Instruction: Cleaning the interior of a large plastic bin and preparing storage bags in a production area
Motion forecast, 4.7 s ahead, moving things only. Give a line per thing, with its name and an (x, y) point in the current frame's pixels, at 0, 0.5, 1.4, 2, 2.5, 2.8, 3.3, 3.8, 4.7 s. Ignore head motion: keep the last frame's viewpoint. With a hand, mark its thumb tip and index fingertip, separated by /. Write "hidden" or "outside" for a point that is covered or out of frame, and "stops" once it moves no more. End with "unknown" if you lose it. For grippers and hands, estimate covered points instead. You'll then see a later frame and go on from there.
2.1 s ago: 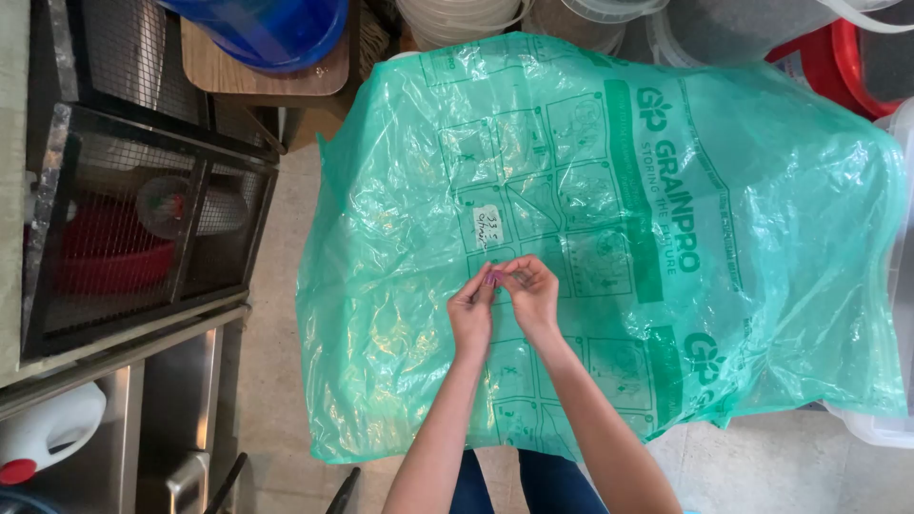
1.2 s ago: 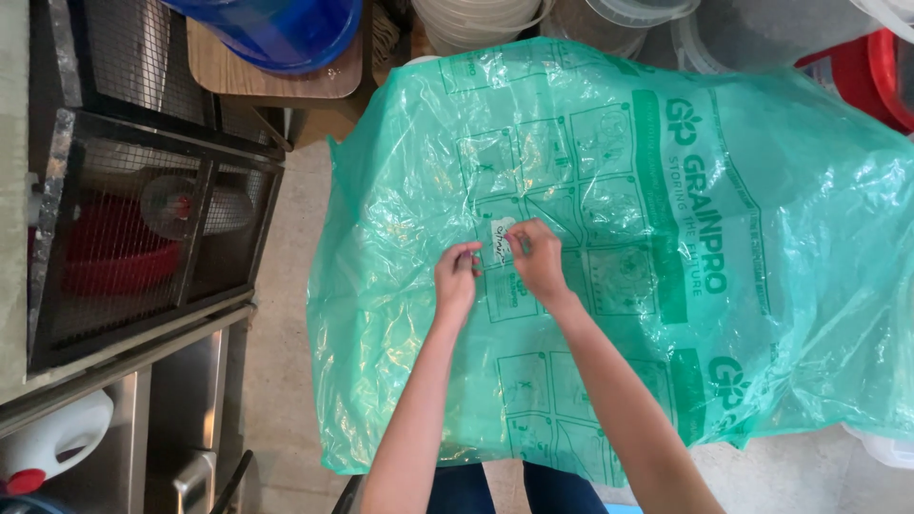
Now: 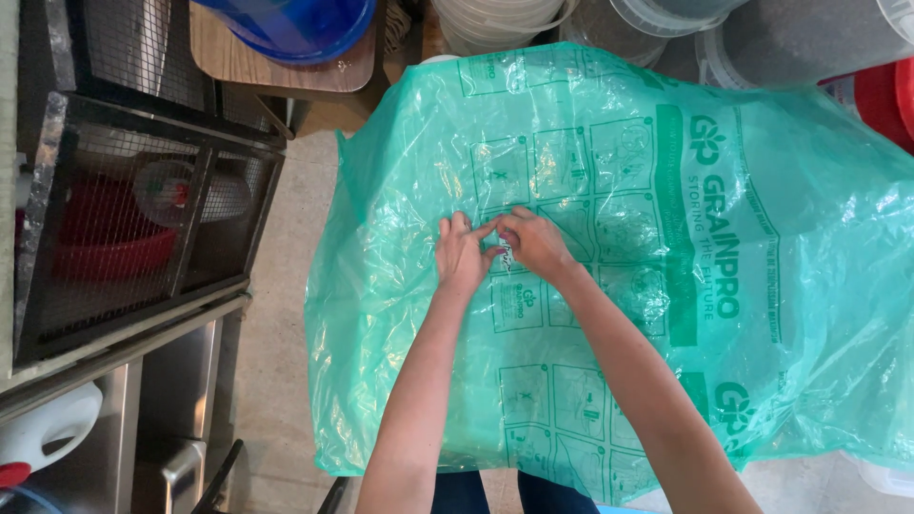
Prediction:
left hand: (499, 252)/(498, 222) (499, 252)/(502, 219) (498, 250)/(500, 220) (491, 239)/(500, 221) (486, 231)/(496, 218) (493, 245)/(496, 218) (496, 249)/(497, 214) (496, 250)/(494, 215) (497, 225)/(478, 217)

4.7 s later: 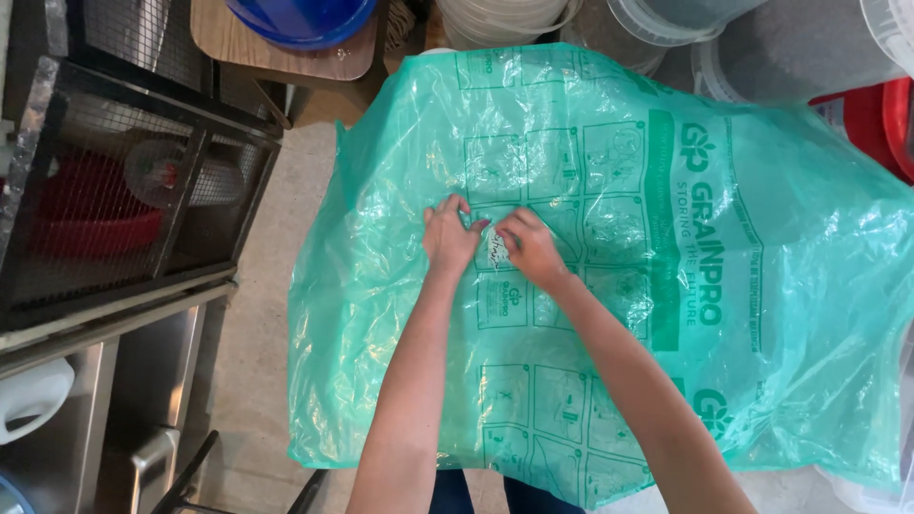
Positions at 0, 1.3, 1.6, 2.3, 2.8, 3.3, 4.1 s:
right hand: (497, 228)/(494, 229) (493, 227)/(497, 233) (493, 227)/(497, 232) (500, 230)/(490, 231) (496, 239)/(502, 242) (491, 235)/(494, 244) (498, 242)/(489, 247)

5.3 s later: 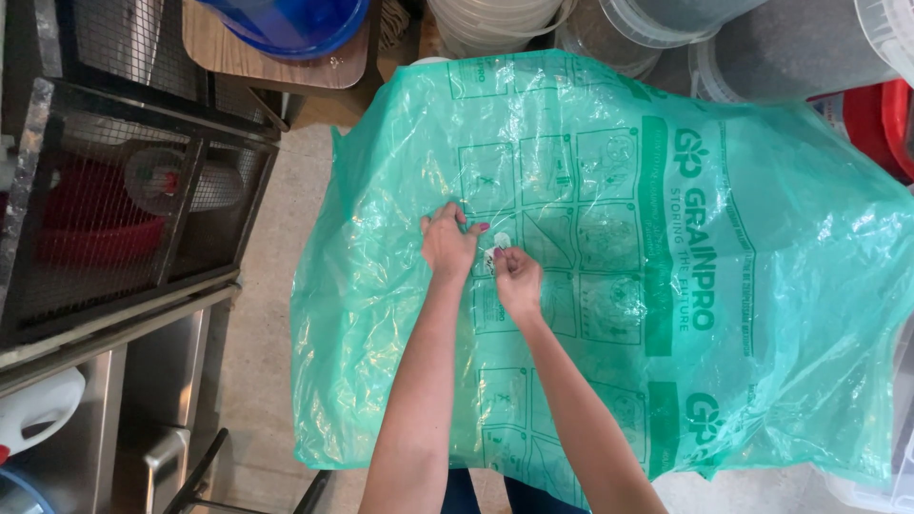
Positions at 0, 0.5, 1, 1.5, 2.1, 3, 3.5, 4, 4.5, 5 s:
torn white label strip: hidden (493, 274) (512, 347) (492, 264) (485, 313) hidden hidden hidden hidden hidden
left hand: (481, 228)/(465, 226) (484, 229)/(465, 226) (481, 222)/(465, 224) (456, 238)/(490, 244) (491, 308)/(495, 295) (459, 243)/(466, 242) (498, 256)/(500, 224) stops
right hand: (500, 253)/(495, 264) (505, 286)/(498, 297) (522, 347)/(518, 355) (523, 283)/(527, 281) (478, 328)/(502, 316) (508, 248)/(503, 243) (506, 237)/(503, 232) stops

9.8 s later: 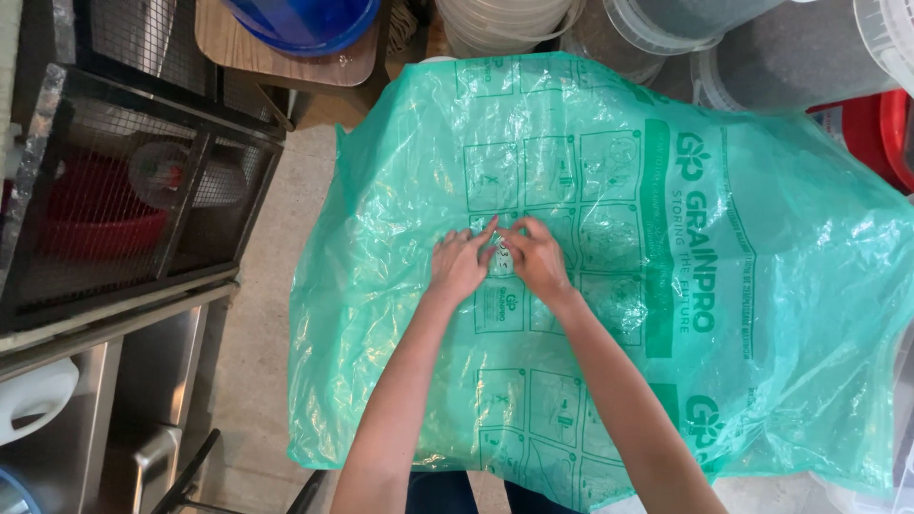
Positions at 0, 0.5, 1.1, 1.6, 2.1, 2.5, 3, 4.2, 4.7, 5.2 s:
white handwritten sticker label: (503, 257) (507, 250) (504, 252) (513, 262) (519, 309) (503, 260) (477, 325) hidden hidden hidden
left hand: (492, 249)/(499, 223) (509, 220)/(486, 217) (510, 218)/(484, 224) (511, 219)/(484, 225) (483, 199)/(492, 215) (499, 244)/(504, 237) (478, 320)/(474, 311) (498, 265)/(497, 229) stops
right hand: (505, 240)/(497, 232) (507, 238)/(506, 244) (510, 248)/(506, 248) (521, 279)/(519, 278) (524, 314)/(533, 312) (507, 263)/(513, 261) (483, 331)/(518, 271) (506, 240)/(502, 235) (508, 235)/(507, 236) (498, 232)/(512, 238)

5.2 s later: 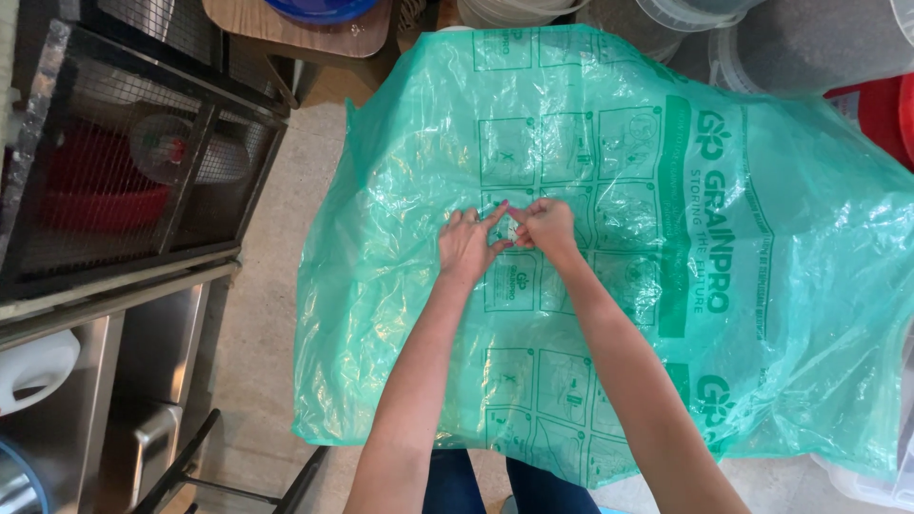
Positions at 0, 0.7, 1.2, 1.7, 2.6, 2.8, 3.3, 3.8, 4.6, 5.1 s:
left hand: (508, 245)/(507, 208) (508, 245)/(508, 208) (507, 246)/(507, 209) (506, 245)/(507, 208) (507, 246)/(507, 209) (507, 245)/(508, 208) (508, 244)/(507, 206) (508, 243)/(504, 206) (497, 250)/(488, 220) (525, 252)/(503, 230)
right hand: (507, 211)/(521, 218) (512, 218)/(523, 216) (514, 217)/(524, 216) (515, 217)/(523, 215) (516, 219)/(523, 215) (515, 218)/(523, 215) (517, 219)/(521, 214) (532, 222)/(528, 212) (523, 226)/(517, 213) (525, 241)/(524, 240)

